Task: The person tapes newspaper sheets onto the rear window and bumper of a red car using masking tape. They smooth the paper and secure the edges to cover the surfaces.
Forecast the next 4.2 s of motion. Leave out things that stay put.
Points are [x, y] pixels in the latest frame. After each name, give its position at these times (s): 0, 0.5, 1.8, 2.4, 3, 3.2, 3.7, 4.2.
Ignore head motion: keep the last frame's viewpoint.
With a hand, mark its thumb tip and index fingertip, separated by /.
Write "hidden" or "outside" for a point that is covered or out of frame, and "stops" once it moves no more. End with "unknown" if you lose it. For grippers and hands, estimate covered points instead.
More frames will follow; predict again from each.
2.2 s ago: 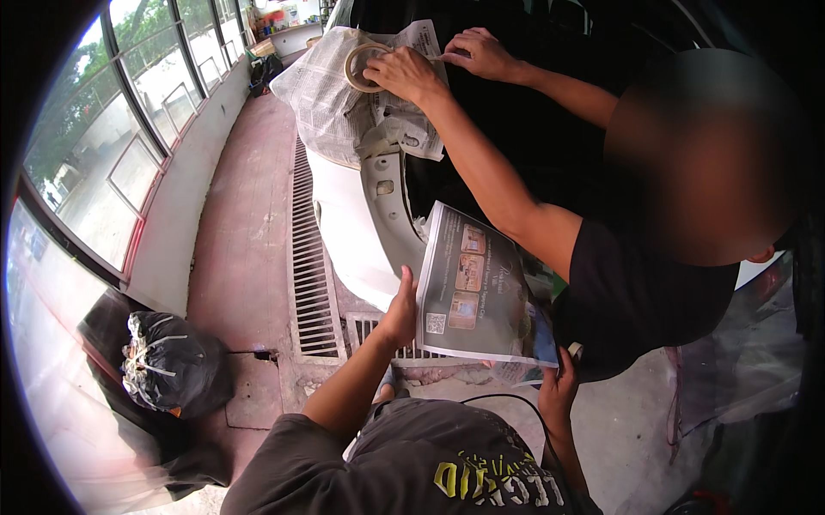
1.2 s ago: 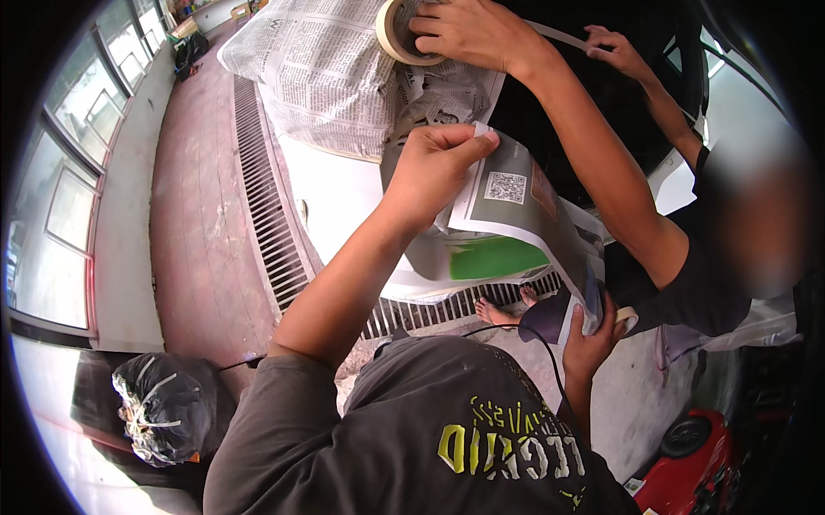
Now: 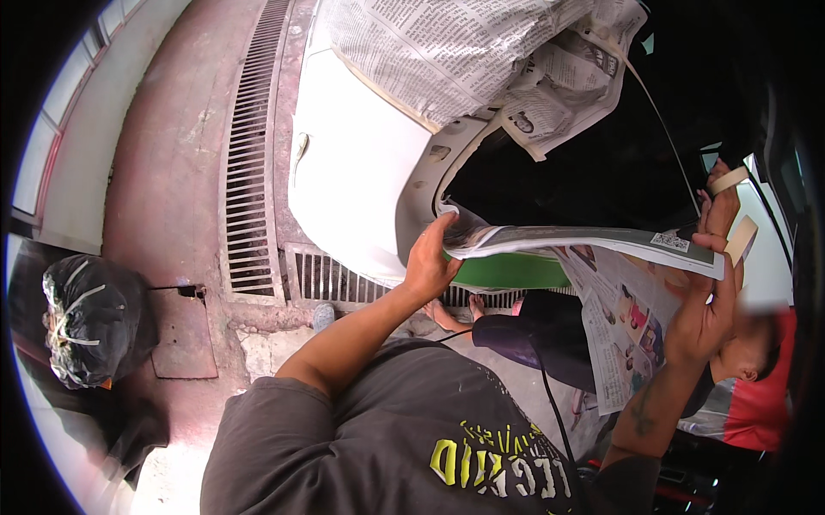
newspaper sheet with color photos and red ad: [596, 277] [603, 246] [584, 222] [596, 183] [581, 193] [583, 190] [576, 173] [567, 167]
roll of masking tape: [740, 241] [725, 153] [577, 133] [525, 103] [544, 113] [543, 111] [500, 178] [492, 166]
left hand: [460, 251]/[452, 217] [438, 214]/[422, 209] [458, 204]/[457, 207] [459, 189]/[457, 192] [465, 210]/[458, 199] [465, 215]/[455, 205] [458, 211]/[452, 206] [433, 199]/[424, 197]
right hand: [707, 258]/[702, 236] [702, 168]/[687, 162] [579, 162]/[547, 150] [516, 161]/[518, 145] [522, 153]/[523, 139] [524, 147]/[524, 136] [481, 190]/[478, 183] [467, 183]/[471, 178]

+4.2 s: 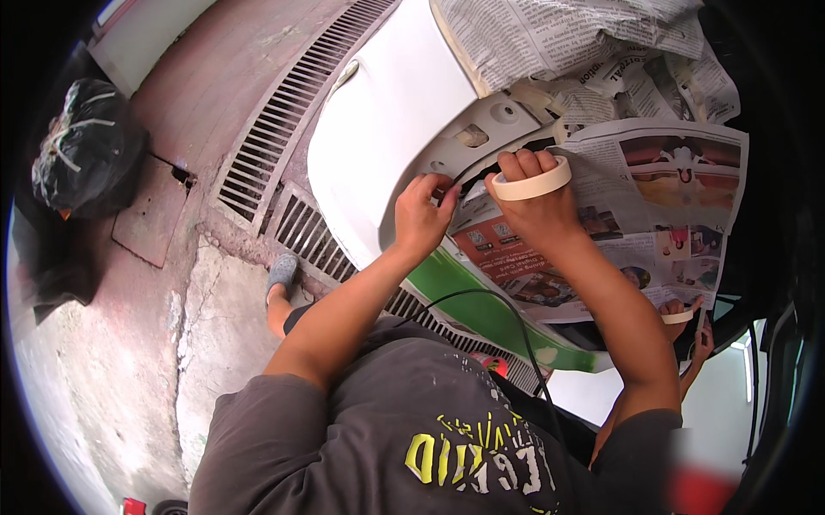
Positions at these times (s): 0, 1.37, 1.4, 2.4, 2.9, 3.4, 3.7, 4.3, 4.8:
newspaper sheet with color photos and red ad: [603, 221] [602, 214] [602, 214] [600, 207] [591, 223] [586, 234] stops
roll of masking tape: [531, 179] [523, 142] [523, 140] [536, 126] [595, 136] [596, 135] [594, 134] [597, 138] [564, 144]
left hand: [456, 188]/[448, 182] [461, 183]/[453, 179] [461, 183]/[453, 180] [461, 164]/[456, 160] [488, 159]/[481, 151] [503, 153]/[493, 146] [520, 145]/[511, 136] [530, 151]/[537, 135] [500, 189]/[497, 151]
right hand: [498, 183]/[504, 180] [496, 151]/[505, 145] [496, 150]/[504, 144] [497, 151]/[511, 140] [558, 153]/[569, 140] [562, 140]/[565, 136] [557, 134]/[562, 133] [556, 132]/[560, 125] [532, 151]/[539, 148]

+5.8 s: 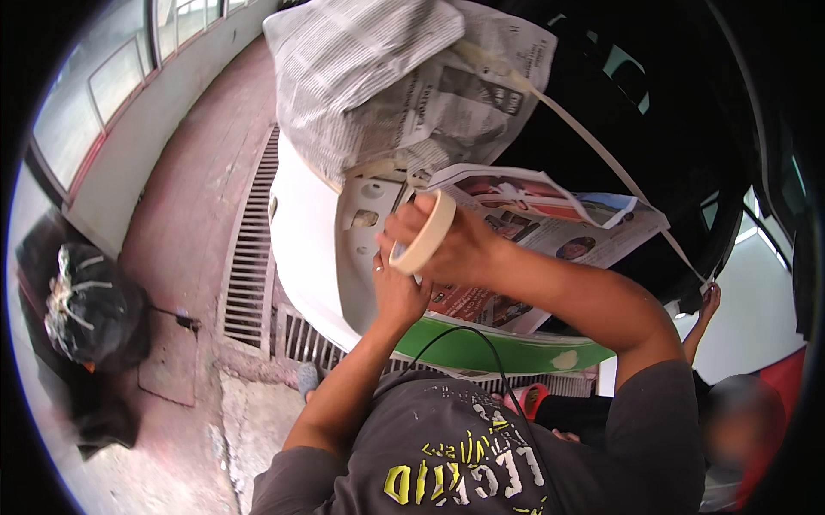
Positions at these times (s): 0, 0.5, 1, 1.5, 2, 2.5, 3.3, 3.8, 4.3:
newspaper sheet with color photos and red ad: [535, 238] [550, 234] [544, 205] [548, 213] [532, 205] [532, 203] [527, 198] [522, 202] [529, 206]
roll of masking tape: [424, 232] [631, 276] [600, 118] [622, 104] [579, 74] [586, 78] [567, 77] [573, 77] [591, 88]
left hand: [425, 268]/[400, 233] [472, 190]/[493, 155] [444, 96]/[458, 84] [436, 143]/[454, 126] [487, 104]/[487, 86] [496, 86]/[495, 78] [485, 85]/[488, 80] [493, 70]/[488, 65] [497, 69]/[497, 66]
right hand: [408, 251]/[397, 237] [562, 223]/[593, 205] [548, 113]/[549, 105] [568, 133]/[569, 121] [541, 107]/[537, 103] [543, 100]/[540, 100] [527, 95]/[519, 98] [532, 105]/[527, 103] [547, 121]/[542, 112]

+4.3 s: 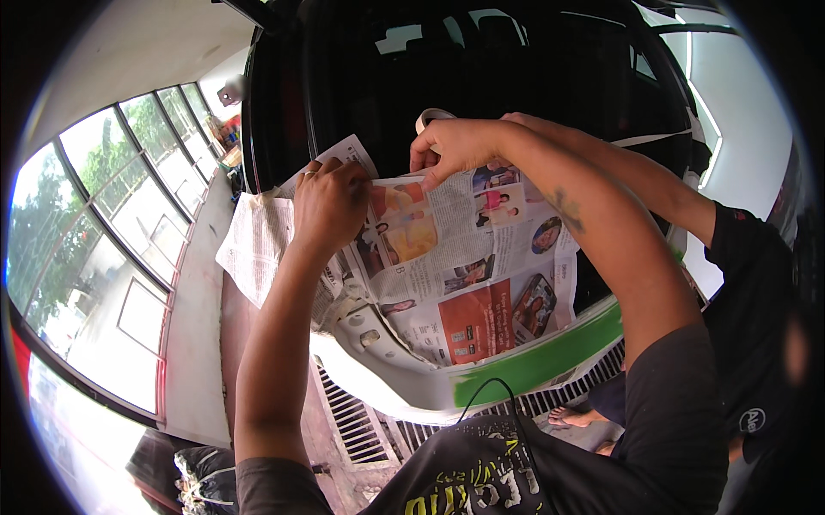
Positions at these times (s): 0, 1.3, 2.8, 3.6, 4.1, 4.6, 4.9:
newspaper sheet with color photos and red ad: [464, 260] [457, 254] [445, 258] [447, 253] [481, 240] stops
roll of masking tape: [436, 124] [463, 112] [471, 365] [475, 376] [504, 372] [539, 363] [587, 390]
left hand: [360, 186]/[360, 181] [422, 174]/[416, 154] [417, 356]/[425, 343] [424, 349]/[422, 344] [419, 377]/[435, 352] [429, 387]/[430, 370] [500, 385]/[501, 375]
right hand: [426, 187]/[421, 178] [447, 162]/[450, 156] [447, 388]/[440, 364] [447, 390]/[443, 364] [471, 379]/[488, 355] [514, 347]/[533, 336] [560, 388]/[570, 374]

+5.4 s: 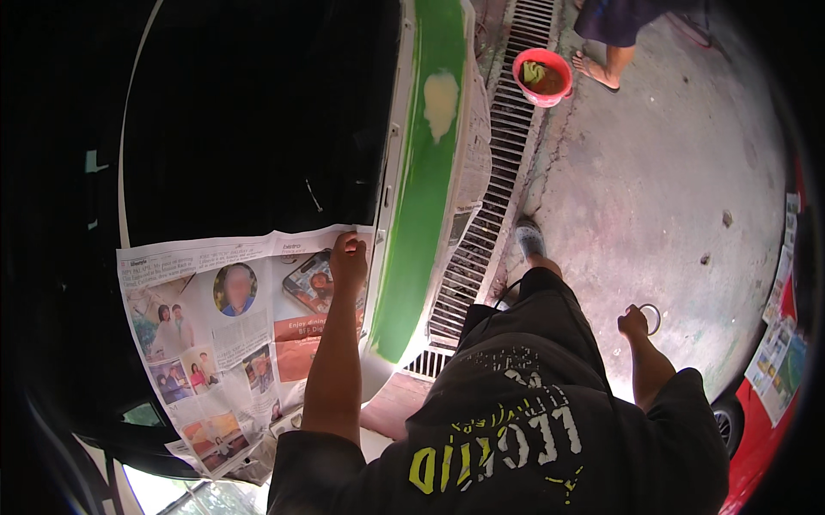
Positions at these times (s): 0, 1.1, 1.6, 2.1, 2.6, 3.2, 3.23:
roll of masking tape: [646, 319] [607, 419] [648, 441] [711, 470] hidden hidden hidden
left hand: [363, 244]/[353, 235] [567, 309]/[566, 296] [680, 336]/[681, 324] [748, 317]/[748, 310] unknown
right hand: [624, 317]/[628, 310] [615, 412]/[614, 405] [657, 441]/[656, 436] [645, 435]/[641, 435] unknown

